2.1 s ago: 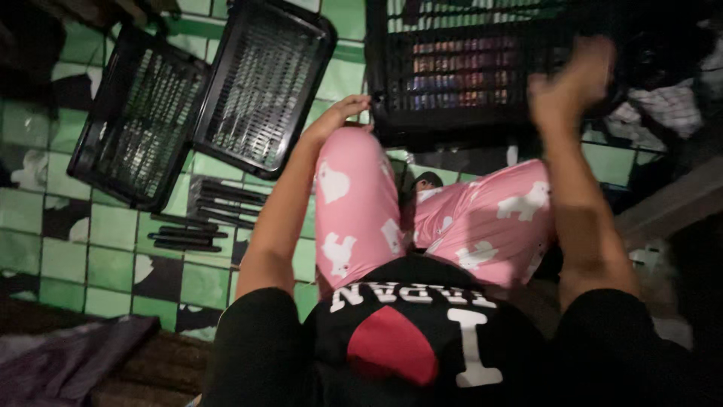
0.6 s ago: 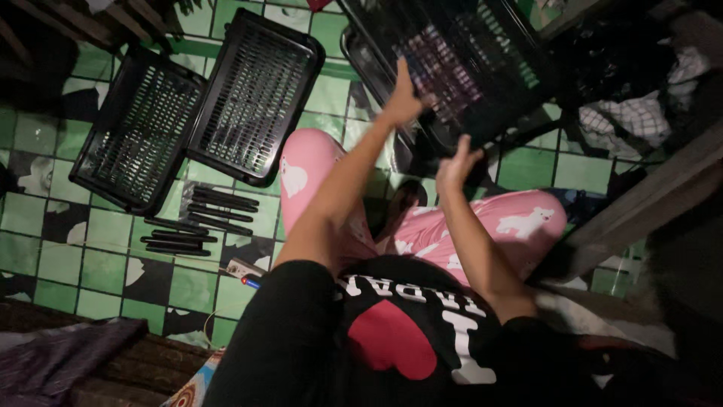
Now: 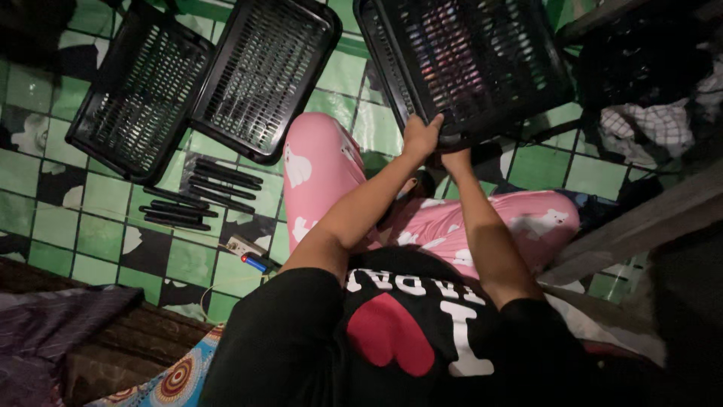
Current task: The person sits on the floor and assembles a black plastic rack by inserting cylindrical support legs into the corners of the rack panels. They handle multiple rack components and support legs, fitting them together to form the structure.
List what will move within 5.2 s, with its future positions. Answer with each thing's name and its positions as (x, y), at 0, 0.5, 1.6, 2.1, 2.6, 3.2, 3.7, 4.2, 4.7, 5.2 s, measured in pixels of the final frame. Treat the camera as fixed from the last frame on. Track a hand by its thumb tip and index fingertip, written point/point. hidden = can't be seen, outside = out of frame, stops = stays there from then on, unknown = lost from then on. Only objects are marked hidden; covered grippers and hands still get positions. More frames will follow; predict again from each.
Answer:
black slotted rack tray: (469, 54) (464, 54) (445, 45) (424, 43) (424, 49) (426, 44) (443, 48) (449, 37) (419, 6) (364, 61)
black rack tray with RACKS label: (446, 70) (449, 76) (443, 54) (431, 55) (435, 56) (433, 53) (443, 60) (435, 65) (436, 49) (436, 49)
black tubular rack legs: hidden hidden hidden hidden hidden hidden hidden hidden (489, 166) (565, 134)
left hand: (440, 116)/(423, 120) (441, 127)/(424, 108) (376, 76)/(378, 84) (436, 116)/(435, 126) (441, 125)/(441, 130) (444, 123)/(444, 125) (446, 118)/(451, 108) (446, 106)/(453, 93) (408, 83)/(410, 65) (249, 157)/(255, 120)
right hand: (437, 131)/(440, 120) (513, 123)/(556, 109) (462, 135)/(472, 127) (439, 140)/(445, 131) (442, 143)/(445, 136) (441, 153)/(442, 145) (454, 145)/(458, 133) (457, 148)/(459, 138) (515, 92)/(513, 94) (573, 39)/(572, 49)

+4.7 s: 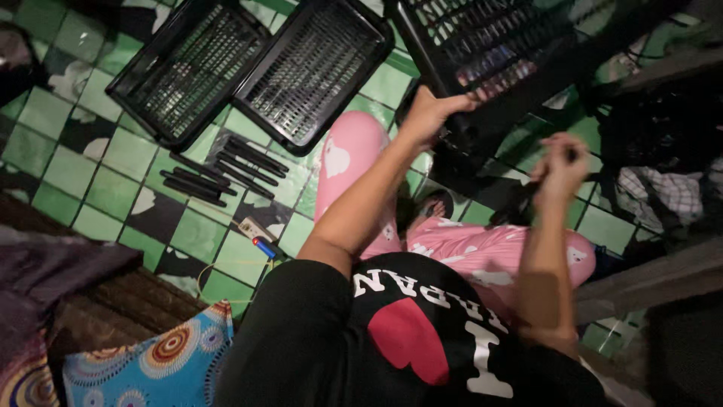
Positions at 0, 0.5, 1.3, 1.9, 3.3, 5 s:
black slotted rack tray: (497, 40) (437, 75) (406, 56) outside (411, 20) (411, 20)
black rack tray with RACKS label: (497, 79) (497, 79) (497, 79) (497, 79) (466, 90) (455, 128)
black tubular rack legs: (520, 201) (597, 188) (548, 116) (558, 106) (529, 186) (583, 84)
left hand: (469, 105)/(474, 89) (309, 136)/(322, 104) (221, 74)/(268, 64) (326, 40)/(323, 18) (391, 149)/(386, 148) (369, 161)/(357, 139)
right hand: (561, 138)/(558, 140) (623, 103)/(619, 112) (532, 112)/(525, 93) (545, 62)/(548, 64) (531, 163)/(561, 159) (554, 99)/(576, 82)

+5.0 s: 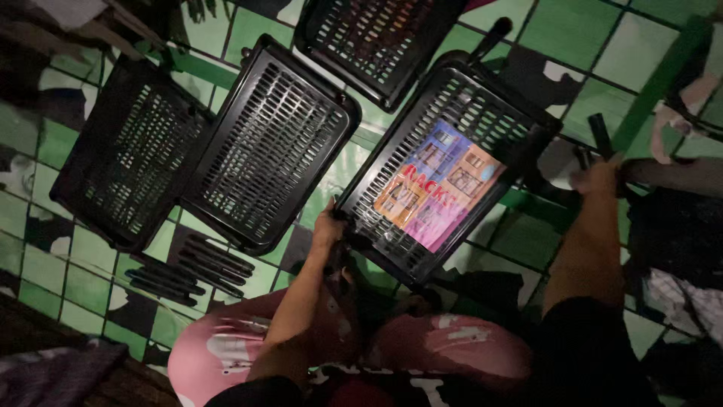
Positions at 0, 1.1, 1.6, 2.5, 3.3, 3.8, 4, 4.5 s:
black rack tray with RACKS label: (443, 175) (438, 189) stops
black tubular rack legs: (599, 141) (434, 257) outside outside (220, 302) (237, 255) (227, 241) (227, 238)
left hand: (346, 220)/(331, 194) (440, 224)/(452, 201) outside/(403, 365) outside (224, 288)/(166, 257) (240, 245)/(214, 230) (235, 236)/(209, 221) (242, 240)/(212, 223)
right hand: (560, 160)/(590, 134) (421, 264)/(438, 226) (423, 350)/(423, 320) outside outside (278, 380)/(254, 378) (279, 391)/(260, 382) (287, 373)/(266, 366)

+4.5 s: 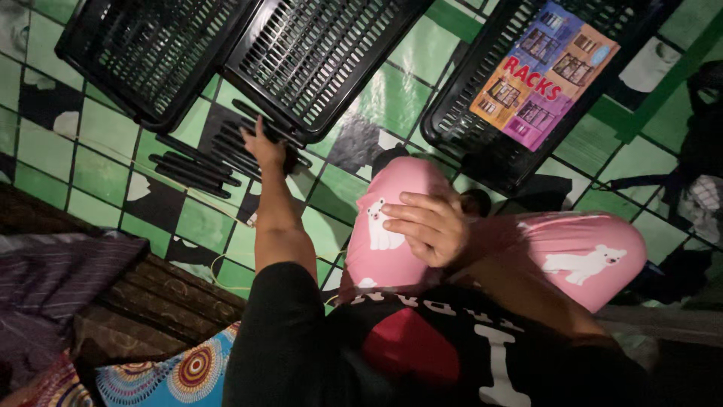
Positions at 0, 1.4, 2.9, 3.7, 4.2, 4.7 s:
black rack tray with RACKS label: (544, 77) (588, 101) (584, 100) (537, 120) (582, 115) (558, 118)
black tubular rack legs: (271, 136) (306, 106) stops
black tubular rack legs: hidden (609, 126) (532, 102) (617, 100) (582, 59) (620, 46)
left hand: (287, 139)/(258, 114) (515, 127)/(500, 123) (543, 182)/(535, 160) (499, 127)/(498, 126) (527, 145)/(520, 143) (512, 145)/(510, 136)
right hand: (416, 229)/(398, 219) (600, 142)/(582, 133) (529, 125)/(555, 108) (572, 113)/(572, 109) (535, 47)/(531, 60) (571, 61)/(578, 63)

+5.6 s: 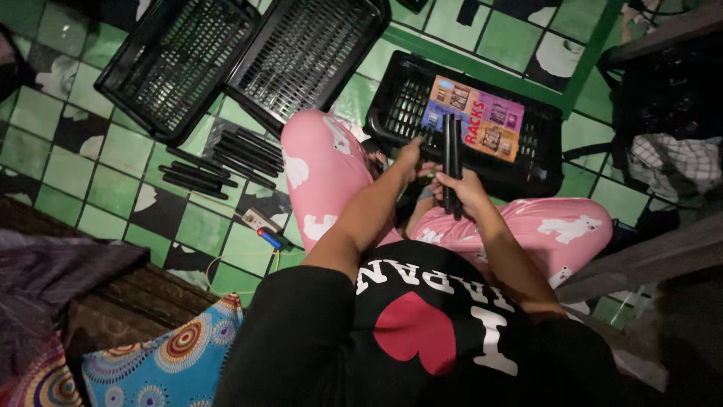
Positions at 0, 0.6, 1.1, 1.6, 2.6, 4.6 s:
black rack tray with RACKS label: (469, 122) (454, 128) (454, 128) (454, 128) (454, 128) hidden
black tubular rack legs: (452, 164) (440, 158) (209, 131) (237, 200) hidden hidden
left hand: (422, 136)/(429, 144) (452, 149)/(449, 153) (194, 110)/(192, 101) (235, 186)/(220, 192) (241, 82)/(201, 65) (321, 93)/(304, 48)
right hand: (439, 176)/(438, 171) (430, 171)/(432, 160) (299, 164)/(299, 127) (270, 161)/(260, 151) (419, 194)/(429, 175) outside

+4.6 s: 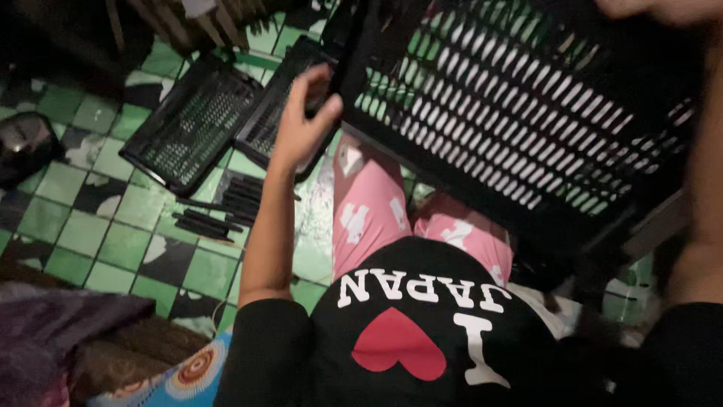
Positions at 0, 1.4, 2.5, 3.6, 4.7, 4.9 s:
black slotted rack tray: (520, 113) (490, 181) (487, 161) stops
black tubular rack leg: hidden (343, 191) (446, 181) (531, 210) (531, 202) (524, 190)
black tubular rack leg: hidden (402, 68) (468, 177) (553, 217) (553, 207) (543, 186)
black tubular rack leg: hidden hidden (599, 261) (602, 269) (671, 245) (565, 210)
left hand: (341, 105)/(328, 73) (367, 188)/(350, 189) (473, 194)/(481, 177) (545, 236)/(557, 220) (550, 221)/(563, 208) (540, 194)/(554, 194)
right hand: (605, 23)/(611, 13) (382, 53)/(397, 49) (637, 224)/(652, 204) (579, 246)/(593, 257) (648, 236)/(666, 234) (555, 208)/(560, 195)

